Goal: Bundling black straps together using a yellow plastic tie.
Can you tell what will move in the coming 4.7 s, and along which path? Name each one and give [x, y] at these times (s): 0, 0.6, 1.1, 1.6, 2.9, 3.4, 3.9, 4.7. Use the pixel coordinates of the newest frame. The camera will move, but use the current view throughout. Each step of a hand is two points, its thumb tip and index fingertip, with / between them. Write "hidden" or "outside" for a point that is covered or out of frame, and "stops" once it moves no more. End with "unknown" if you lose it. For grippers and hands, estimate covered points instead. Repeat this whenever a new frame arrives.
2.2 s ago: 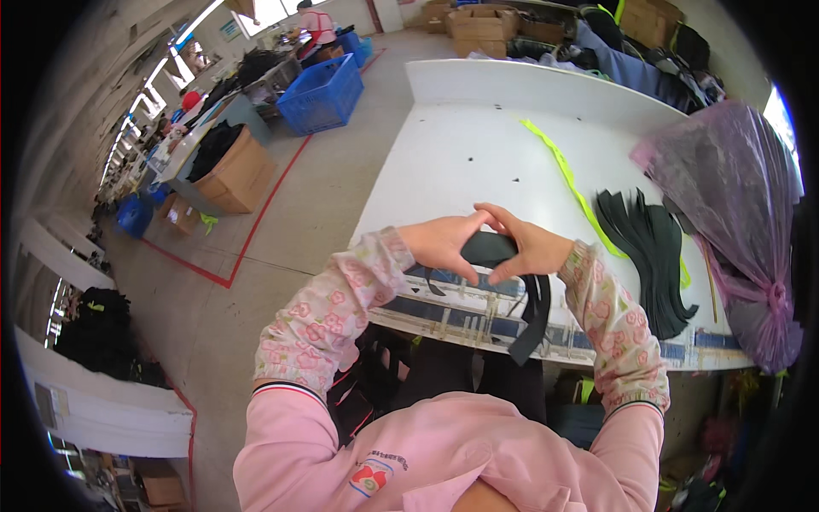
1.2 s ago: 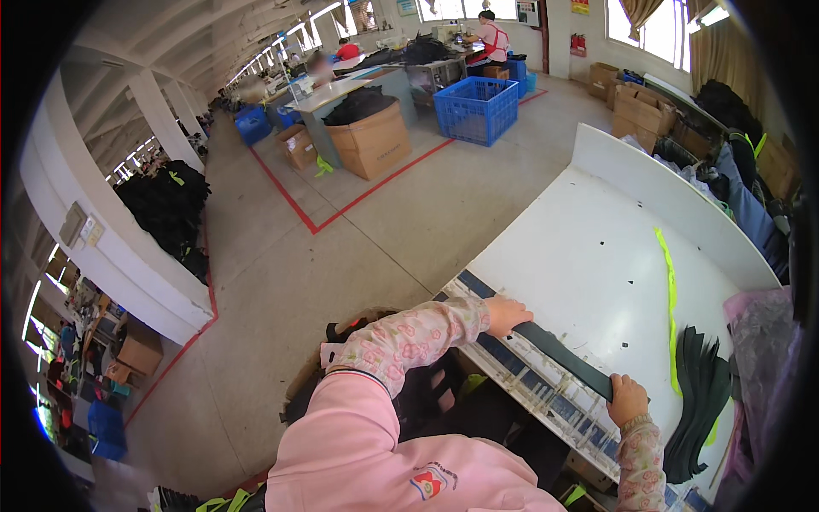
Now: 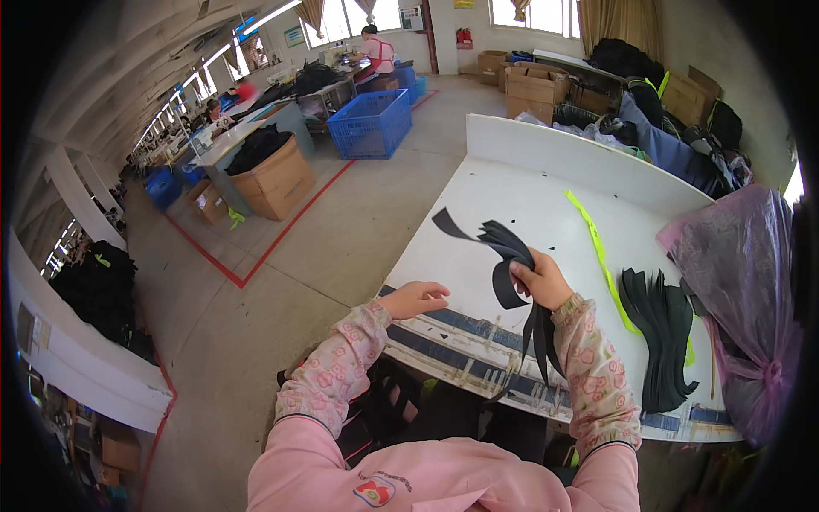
bundle of black straps: [537, 301] [506, 318] [488, 324] [495, 330] [492, 338] [494, 338] [486, 347] [484, 347]
left hand: [443, 302]/[447, 293] [489, 231]/[505, 249] [492, 248]/[536, 270] [493, 251]/[545, 280] [498, 251]/[548, 280] [498, 253]/[544, 283] [508, 272]/[548, 289] [494, 274]/[538, 306]
right hand: [511, 266]/[512, 272] [489, 272]/[477, 295] [527, 243]/[531, 229] [543, 248]/[552, 237] [539, 277]/[546, 255] [544, 281]/[538, 251] [546, 281]/[554, 269] [546, 298]/[550, 282]

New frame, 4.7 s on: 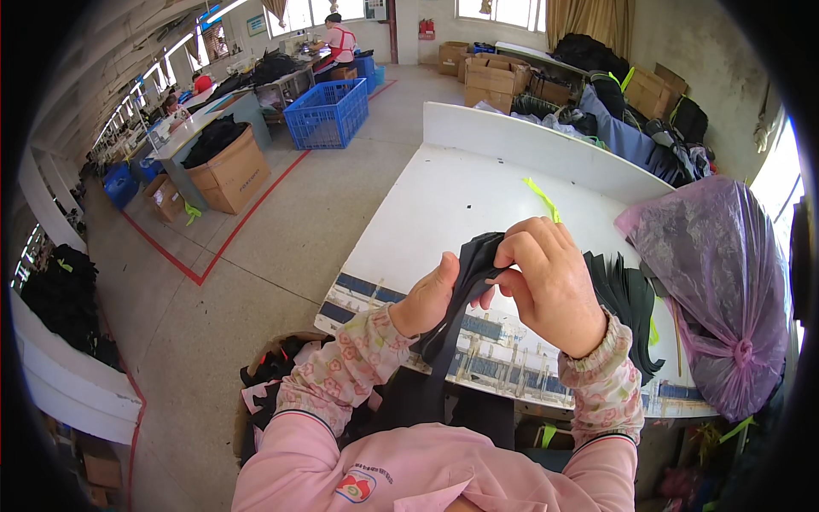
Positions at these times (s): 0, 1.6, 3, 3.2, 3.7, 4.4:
bundle of black straps: [448, 326] [456, 341] [442, 317] [440, 341] [443, 339] [444, 311]
left hand: [455, 253]/[500, 285] [493, 333]/[514, 306] [369, 296]/[374, 286] [366, 324]/[369, 315] [364, 324]/[368, 317] [361, 284]/[359, 275]
right hand: [509, 276]/[512, 259] [498, 312]/[480, 259] [523, 354]/[526, 344] [522, 369]/[524, 359] [523, 364]/[530, 336] [529, 336]/[529, 334]

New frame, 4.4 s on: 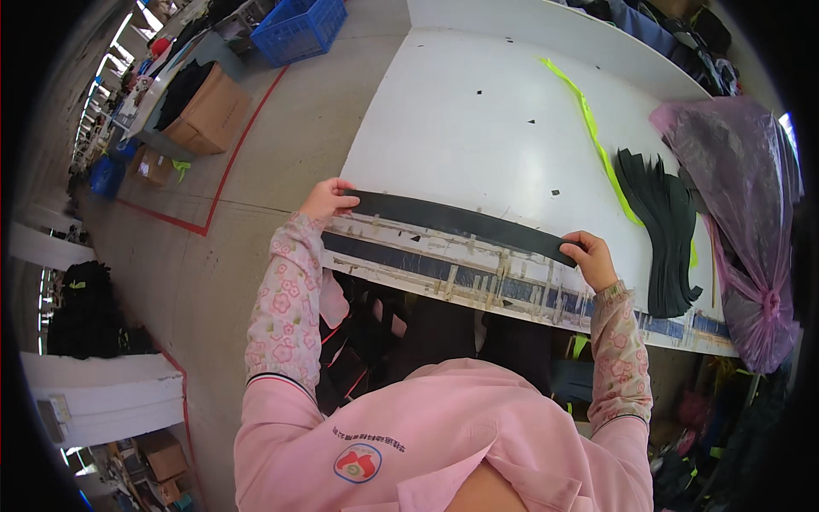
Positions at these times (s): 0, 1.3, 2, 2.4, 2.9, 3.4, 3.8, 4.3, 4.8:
bundle of black straps: [461, 221] [431, 216] [433, 218] [436, 216] [440, 220] [439, 217] [444, 216] [438, 218] [437, 218]
left hand: [357, 202]/[354, 191] [343, 199]/[337, 195] [335, 198]/[330, 196] [335, 196]/[329, 194] [343, 201]/[346, 202] [386, 212]/[357, 201] [392, 207]/[382, 199] [391, 213]/[384, 206] [381, 213]/[374, 205]
right hand: [564, 248]/[563, 245] [531, 231]/[534, 228] [534, 237]/[536, 232] [533, 237]/[536, 233] [540, 239]/[542, 234] [542, 235]/[544, 232] [548, 236]/[550, 232] [545, 238]/[547, 233] [557, 240]/[555, 234]

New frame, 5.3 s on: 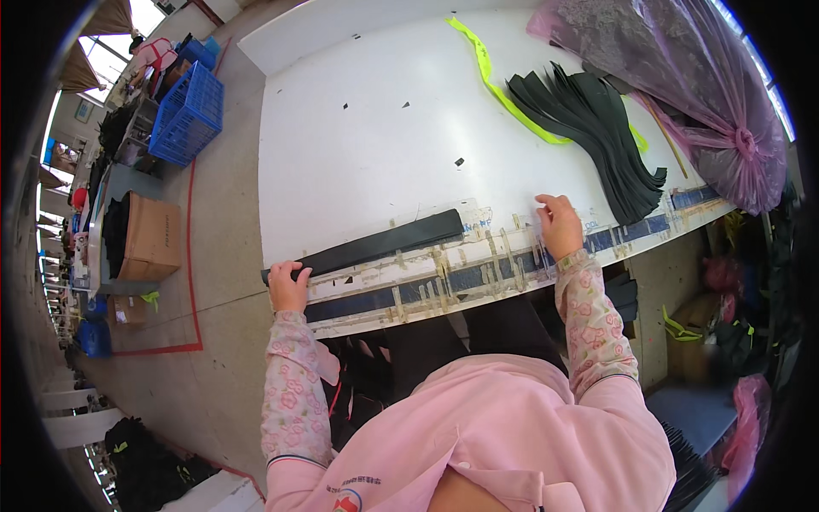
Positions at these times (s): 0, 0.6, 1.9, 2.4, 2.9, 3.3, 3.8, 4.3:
bundle of black straps: [365, 248] [366, 247] [370, 245] [359, 250] [358, 249] [357, 250] [357, 249] [349, 252]
small white chalk piece: [563, 209] [559, 206] [324, 268] [415, 238] [410, 230] [387, 285] [372, 292] [340, 250]
right hand: [539, 216]/[537, 204] [559, 207]/[565, 207] [327, 265]/[330, 260] [417, 237]/[422, 233] [414, 229]/[419, 225] [391, 287]/[380, 269] [375, 292]/[360, 254] [344, 249]/[342, 228]

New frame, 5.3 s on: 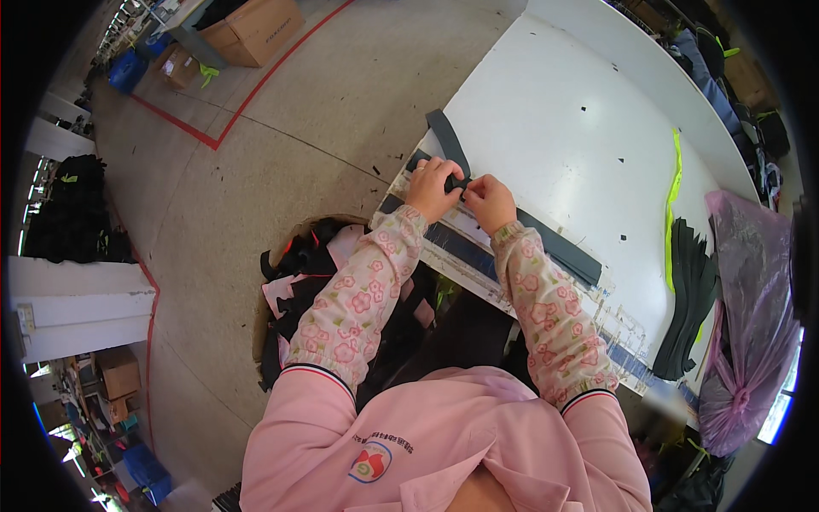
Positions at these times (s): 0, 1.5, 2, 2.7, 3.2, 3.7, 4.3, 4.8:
bundle of black straps: [522, 223] [506, 217] [511, 219] [521, 221] [516, 218] [504, 213] [507, 217] [509, 217]
small white chalk piece: [466, 191] [556, 249] [499, 266] [468, 195] [464, 193] [542, 237] [549, 259] [543, 260]
right hand: [467, 194]/[471, 190] [558, 250]/[559, 251] [502, 268]/[503, 254] [468, 199]/[472, 192] [465, 195]/[470, 193] [544, 238]/[546, 240] [554, 256]/[558, 256] [547, 256]/[550, 256]

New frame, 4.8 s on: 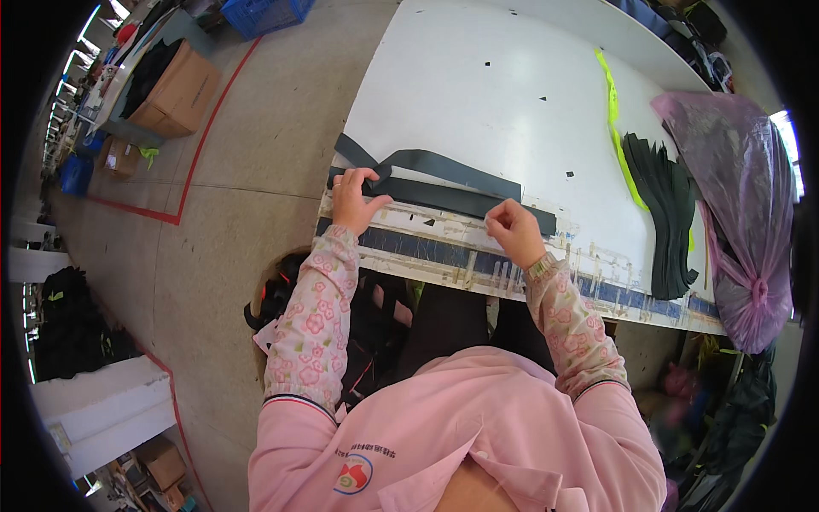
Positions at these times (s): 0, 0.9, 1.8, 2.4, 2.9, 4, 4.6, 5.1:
bundle of black straps: [442, 197] [442, 197] [449, 197] [434, 196] [440, 197] [435, 198] [450, 199] [421, 194]
small white chalk piece: [489, 227] hidden [391, 192] [468, 196] [497, 217] [455, 170] [390, 194] [431, 194]
left hand: [388, 199]/[375, 179] [378, 185]/[371, 178] [381, 193]/[377, 178] [382, 193]/[377, 179] [378, 192]/[374, 180] [366, 188]/[369, 181] [377, 194]/[376, 179] [378, 194]/[376, 180]
right hand: [491, 221]/[494, 220] [479, 206]/[491, 159] [392, 194]/[395, 189] [470, 193]/[474, 192] [499, 217]/[503, 215] [458, 180]/[467, 148] [392, 193]/[397, 189] [433, 192]/[435, 191]

